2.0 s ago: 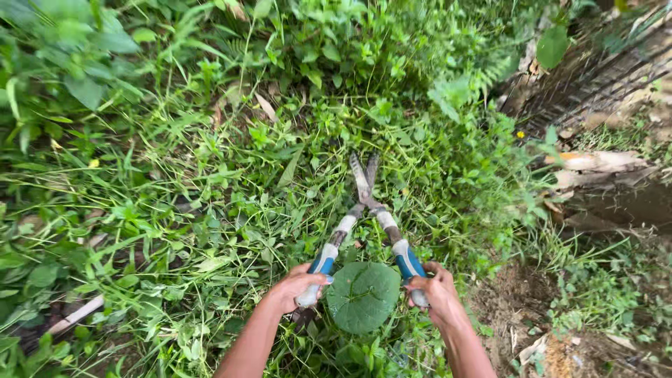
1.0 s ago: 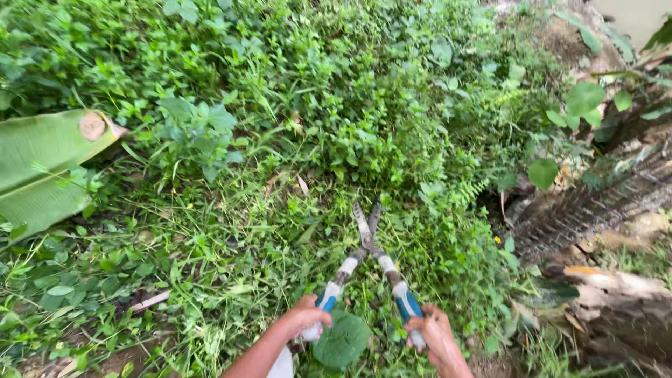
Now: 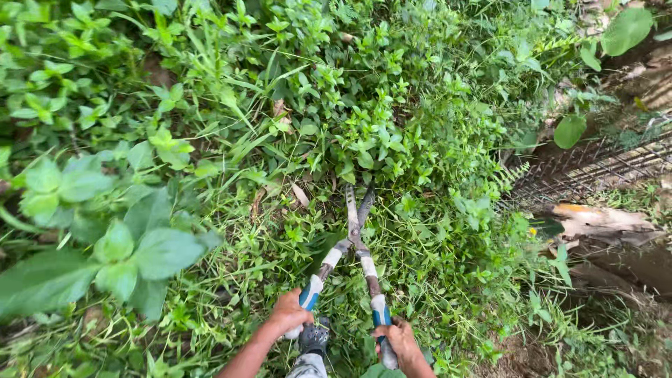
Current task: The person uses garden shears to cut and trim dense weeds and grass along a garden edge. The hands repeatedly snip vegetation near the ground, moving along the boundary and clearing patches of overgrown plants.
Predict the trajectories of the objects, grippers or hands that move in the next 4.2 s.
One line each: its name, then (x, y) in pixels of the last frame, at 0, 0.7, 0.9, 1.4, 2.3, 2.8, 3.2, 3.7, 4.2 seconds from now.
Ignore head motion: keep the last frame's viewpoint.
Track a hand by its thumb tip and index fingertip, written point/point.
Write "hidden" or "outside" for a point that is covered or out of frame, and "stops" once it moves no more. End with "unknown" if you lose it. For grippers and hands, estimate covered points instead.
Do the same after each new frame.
garden shears with blue and grey handles: (354, 238) (346, 209) (347, 199) (353, 197) (349, 204) (353, 206) (346, 203) (345, 210) (349, 209)
left hand: (309, 318)/(301, 299) (300, 281)/(295, 264) (299, 271)/(293, 256) (301, 253)/(296, 234) (327, 273)/(316, 263) (332, 273)/(322, 262) (318, 269)/(308, 261) (288, 272)/(284, 259) (307, 280)/(299, 268)
right hand: (378, 332)/(388, 321) (352, 295)/(359, 288) (349, 283)/(355, 278) (349, 277)/(353, 273) (343, 275)/(345, 274) (344, 277)/(346, 278) (343, 276)/(346, 271) (379, 292)/(383, 286) (362, 291)/(365, 289)

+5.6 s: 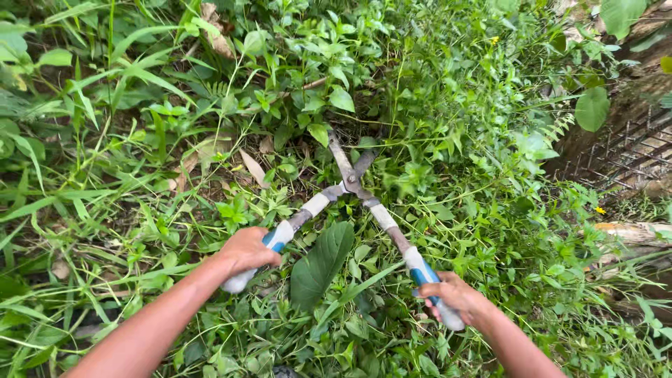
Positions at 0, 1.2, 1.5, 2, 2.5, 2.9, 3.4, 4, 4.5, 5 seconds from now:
garden shears with blue and grey handles: (351, 185) (304, 157) (306, 159) (299, 150) (329, 156) (326, 149) (324, 156) (349, 161) (337, 145) (360, 157)
left hand: (277, 263)/(268, 249) (265, 250)/(254, 240) (253, 257)/(253, 248) (270, 254)/(268, 241) (280, 245)/(279, 230) (273, 225)/(274, 215) (278, 246)/(276, 235) (276, 231)/(276, 218) (285, 213)/(283, 197) (306, 237)/(299, 224)
right hand: (418, 293)/(421, 289) (337, 259)/(341, 258) (356, 256)/(357, 253) (317, 255)/(322, 254) (368, 264)/(367, 257) (368, 241)/(369, 238) (354, 259)/(359, 256) (392, 268)/(393, 263) (362, 232)/(364, 229) (400, 258)/(402, 255)

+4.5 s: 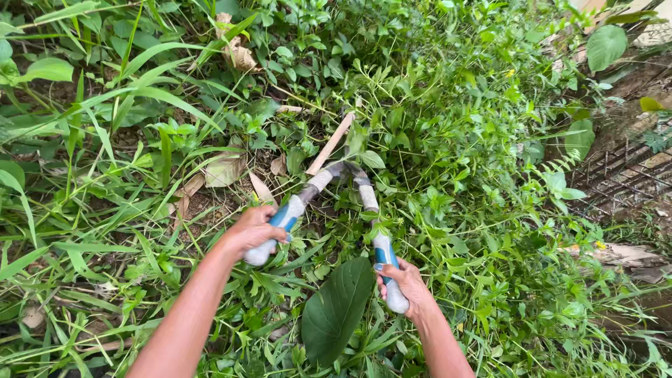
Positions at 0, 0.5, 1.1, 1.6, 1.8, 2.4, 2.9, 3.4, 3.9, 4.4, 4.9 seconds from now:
garden shears with blue and grey handles: (346, 167) (372, 181) (363, 220) (413, 225) (406, 198) (404, 210) (418, 204) (404, 194) (398, 185) (428, 201) (446, 233)
left hand: (291, 241)/(288, 222) (315, 268)/(306, 253) (241, 329)/(230, 304) (330, 289)/(320, 274) (334, 256)/(325, 245) (334, 294)/(328, 277) (359, 288)/(348, 270) (329, 264)/(324, 247) (349, 244)/(340, 226) (364, 268)/(354, 250) (374, 280)/(365, 264)
right hand: (372, 261)/(373, 256) (415, 291)/(417, 287) (455, 363)/(454, 352) (481, 350)/(479, 342) (443, 313)/(442, 310) (438, 325)/(437, 320) (445, 318)/(443, 311) (442, 306)/(438, 298) (424, 274)/(425, 271) (458, 303)/(459, 300) (507, 345)/(506, 347)

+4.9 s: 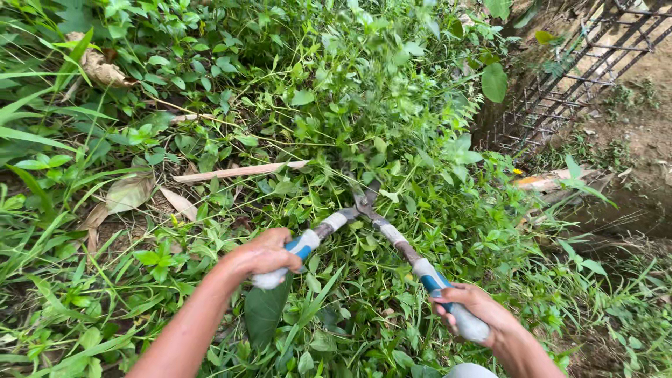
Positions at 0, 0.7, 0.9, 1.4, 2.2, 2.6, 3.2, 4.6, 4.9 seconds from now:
garden shears with blue and grey handles: (363, 206) (374, 187) (374, 195) (374, 197) (390, 204) (401, 209) (397, 214) (399, 231) (397, 234)
left hand: (299, 267)/(292, 253) (322, 248)/(313, 236) (324, 252)/(315, 241) (321, 261)/(312, 245) (344, 237)/(335, 230) (341, 222)/(334, 215) (344, 268)/(341, 263) (308, 298)/(309, 283) (291, 308)/(291, 297)
right hand: (437, 295)/(437, 297) (419, 273)/(419, 273) (417, 274)/(418, 274) (425, 285)/(424, 285) (440, 280)/(441, 283) (460, 303)/(454, 305) (416, 307)/(416, 305) outside/(504, 364) outside/(513, 377)

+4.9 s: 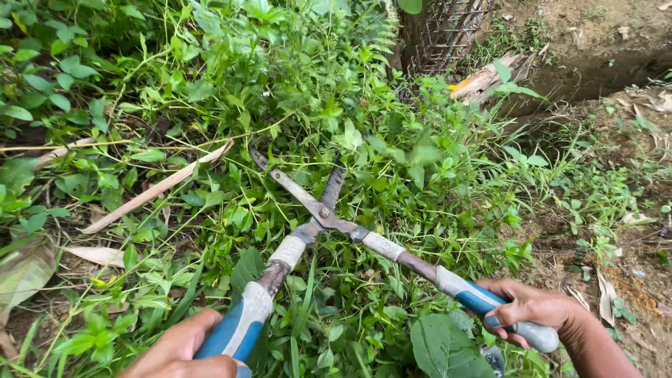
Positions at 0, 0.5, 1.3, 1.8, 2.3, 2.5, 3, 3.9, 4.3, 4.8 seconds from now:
garden shears with blue and grey handles: (324, 217) (351, 258) (342, 201) (341, 202) (359, 185) (357, 186) (355, 199) (386, 190) (423, 226) (396, 206)
left hand: (234, 353)/(232, 338) outside/(272, 370) (281, 268)/(280, 257) (318, 275)/(311, 264) (303, 247)/(302, 242) (294, 245)/(294, 241) (362, 281)/(347, 270) (366, 273)/(352, 256) (382, 299)/(373, 278) (372, 259)/(359, 245)
right hand: (490, 321)/(471, 303) outside/(512, 348) (392, 300)/(393, 294) (375, 290)/(374, 286) (416, 276)/(416, 274) (407, 269)/(406, 268) (380, 291)/(379, 287) (472, 294)/(464, 288) (542, 340)/(518, 334) (447, 298)/(443, 298)

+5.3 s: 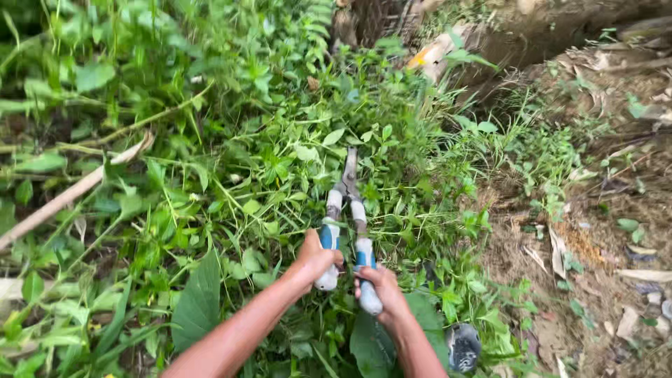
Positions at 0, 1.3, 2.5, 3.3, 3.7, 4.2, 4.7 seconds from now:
garden shears with blue and grey handles: (349, 185) (358, 184) (384, 207) (384, 202) (396, 192) (378, 194) (348, 182)
left hand: (342, 270)/(330, 251) (351, 253)/(343, 245) (341, 251)/(338, 241) (350, 248)/(344, 239) (364, 239)/(360, 236) (373, 255)/(354, 236) (308, 254)/(298, 240)
right hand: (358, 276)/(356, 276) (375, 272)/(373, 277) (436, 295)/(434, 297) (419, 279)/(417, 280) (435, 272)/(433, 273) (393, 270)/(392, 274) (406, 282)/(401, 275)

